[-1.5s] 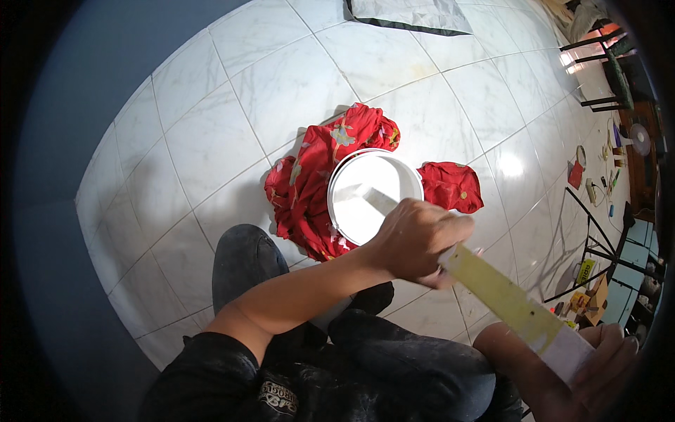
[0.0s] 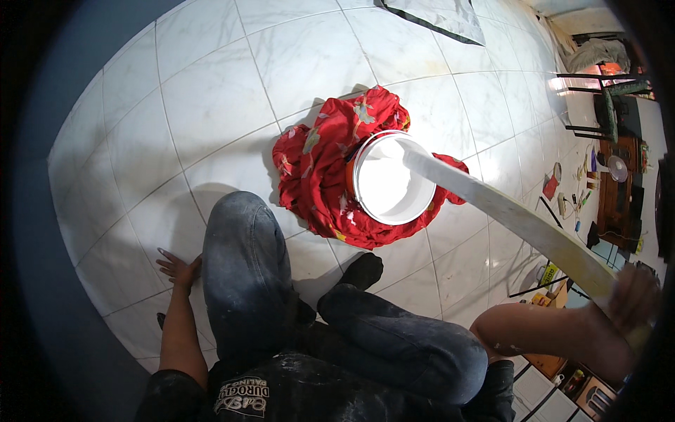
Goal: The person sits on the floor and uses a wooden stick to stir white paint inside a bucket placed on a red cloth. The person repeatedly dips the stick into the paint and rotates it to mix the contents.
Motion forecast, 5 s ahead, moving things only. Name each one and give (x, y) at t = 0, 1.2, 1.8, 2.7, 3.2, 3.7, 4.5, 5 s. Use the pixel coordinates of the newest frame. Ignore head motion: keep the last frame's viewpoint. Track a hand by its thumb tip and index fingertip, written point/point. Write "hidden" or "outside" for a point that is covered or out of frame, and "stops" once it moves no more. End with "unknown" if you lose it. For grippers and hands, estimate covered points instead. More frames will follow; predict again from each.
long paint-stained wooden stirring stick: (519, 219) (501, 213) (511, 218) (504, 225) (490, 224) (504, 223) (489, 224) (509, 218)

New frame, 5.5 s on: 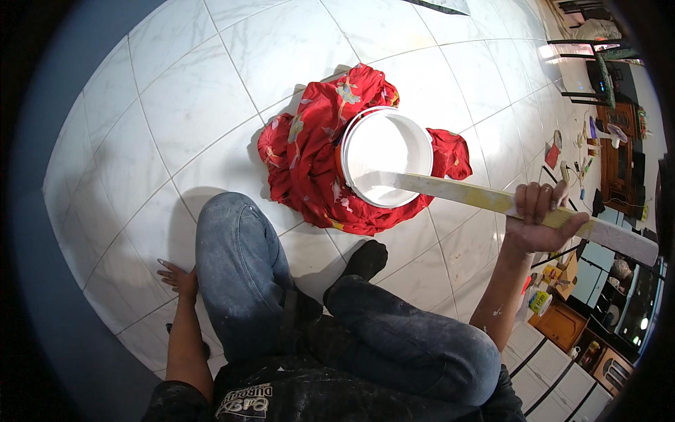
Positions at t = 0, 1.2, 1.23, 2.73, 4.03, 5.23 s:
long paint-stained wooden stirring stick: (494, 200) (499, 212) (504, 213) (515, 196) (512, 206) (500, 204)
right hand: (590, 219)/(555, 207) (610, 246)/(575, 227) (616, 252)/(583, 231) (621, 256)/(587, 232) (618, 274)/(580, 235) (599, 289)/(562, 238)

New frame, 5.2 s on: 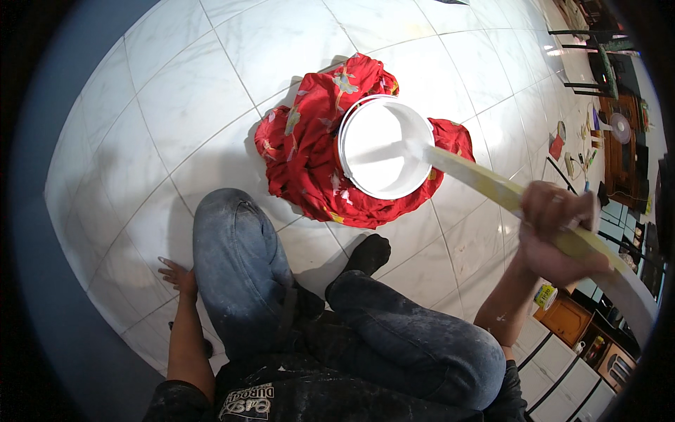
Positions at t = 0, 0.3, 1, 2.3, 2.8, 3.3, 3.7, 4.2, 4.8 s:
long paint-stained wooden stirring stick: (506, 193) (498, 203) (525, 196) (516, 199) (520, 199) (496, 195) (512, 187) (516, 197) (507, 196)
right hand: (611, 284)/(572, 229) (612, 232)/(568, 206) (637, 293)/(614, 263) (639, 291)/(618, 269) (622, 300)/(591, 239) (605, 220)/(563, 207) (636, 250)/(615, 238) (622, 274)/(586, 235) (617, 231)/(590, 224)

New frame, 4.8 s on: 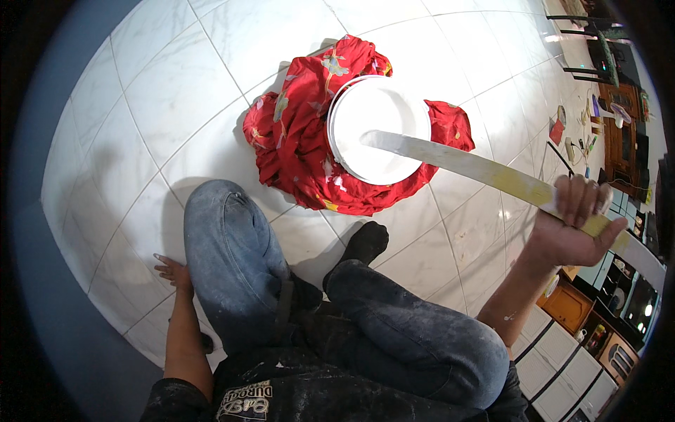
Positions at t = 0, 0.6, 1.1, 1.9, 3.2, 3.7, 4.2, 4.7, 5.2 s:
long paint-stained wooden stirring stick: (509, 180) (576, 206) (567, 189) (565, 186) (536, 187) (502, 184) (528, 173) (502, 181) (527, 178)
right hand: (626, 221)/(598, 212) (643, 281)/(618, 250) (595, 168)/(550, 171) (624, 220)/(574, 195) (644, 267)/(613, 235) (615, 216)/(587, 207) (651, 255)/(626, 230) (621, 213)/(583, 199) (648, 261)/(615, 228)

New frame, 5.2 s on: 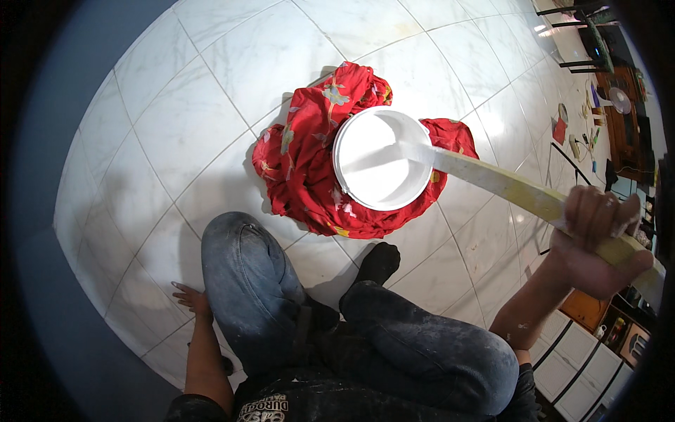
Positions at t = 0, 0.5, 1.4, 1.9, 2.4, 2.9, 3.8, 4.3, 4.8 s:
long paint-stained wooden stirring stick: (524, 194) (501, 192) (521, 198) (559, 195) (505, 188) (509, 183) hidden hidden (610, 217)
right hand: (649, 261)/(615, 232) (602, 204)/(570, 196) (592, 198)/(556, 195) (651, 241)/(623, 223) (594, 200)/(562, 197) (615, 212)/(595, 205) unknown

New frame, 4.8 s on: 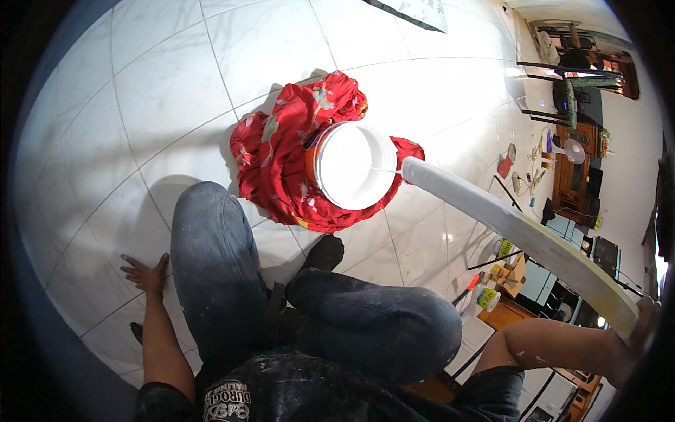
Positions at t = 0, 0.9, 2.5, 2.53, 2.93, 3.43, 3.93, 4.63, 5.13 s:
long paint-stained wooden stirring stick: (536, 239) (457, 187) (450, 219) (449, 217) (450, 216) (461, 214) (444, 220) (456, 207) (453, 214)

